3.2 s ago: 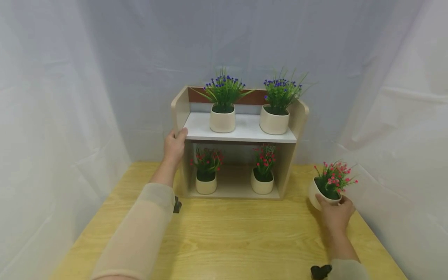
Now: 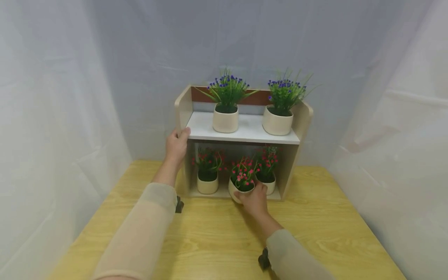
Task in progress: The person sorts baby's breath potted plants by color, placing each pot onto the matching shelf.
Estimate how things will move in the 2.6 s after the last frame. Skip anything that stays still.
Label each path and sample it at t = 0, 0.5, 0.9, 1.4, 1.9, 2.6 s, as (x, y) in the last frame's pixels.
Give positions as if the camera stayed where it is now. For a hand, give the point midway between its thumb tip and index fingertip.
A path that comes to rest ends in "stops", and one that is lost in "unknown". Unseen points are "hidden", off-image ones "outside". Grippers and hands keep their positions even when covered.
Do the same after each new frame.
red baby's breath in cream pot: (242, 183) (241, 181) (240, 178) (240, 176) stops

